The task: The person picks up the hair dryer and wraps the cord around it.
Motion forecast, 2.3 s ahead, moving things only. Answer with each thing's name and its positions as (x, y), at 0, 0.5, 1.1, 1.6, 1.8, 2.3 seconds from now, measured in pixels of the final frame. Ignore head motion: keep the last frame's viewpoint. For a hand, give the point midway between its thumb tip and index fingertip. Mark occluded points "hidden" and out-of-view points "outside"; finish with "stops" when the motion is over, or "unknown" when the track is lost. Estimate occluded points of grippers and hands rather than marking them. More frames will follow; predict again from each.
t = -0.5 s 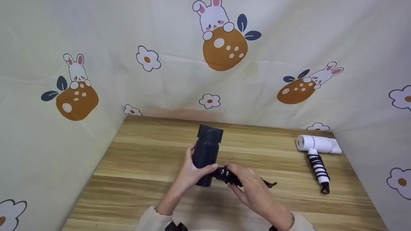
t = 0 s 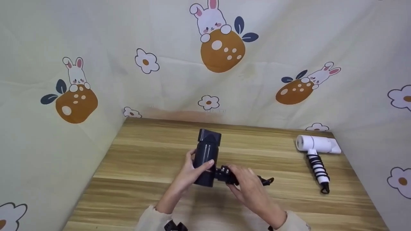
black hair dryer: (211, 164) (225, 158) (267, 148) (276, 148) stops
left hand: (201, 156) (202, 158) (208, 168) (208, 172) (208, 172) (205, 170)
right hand: (225, 176) (239, 172) (273, 163) (276, 161) stops

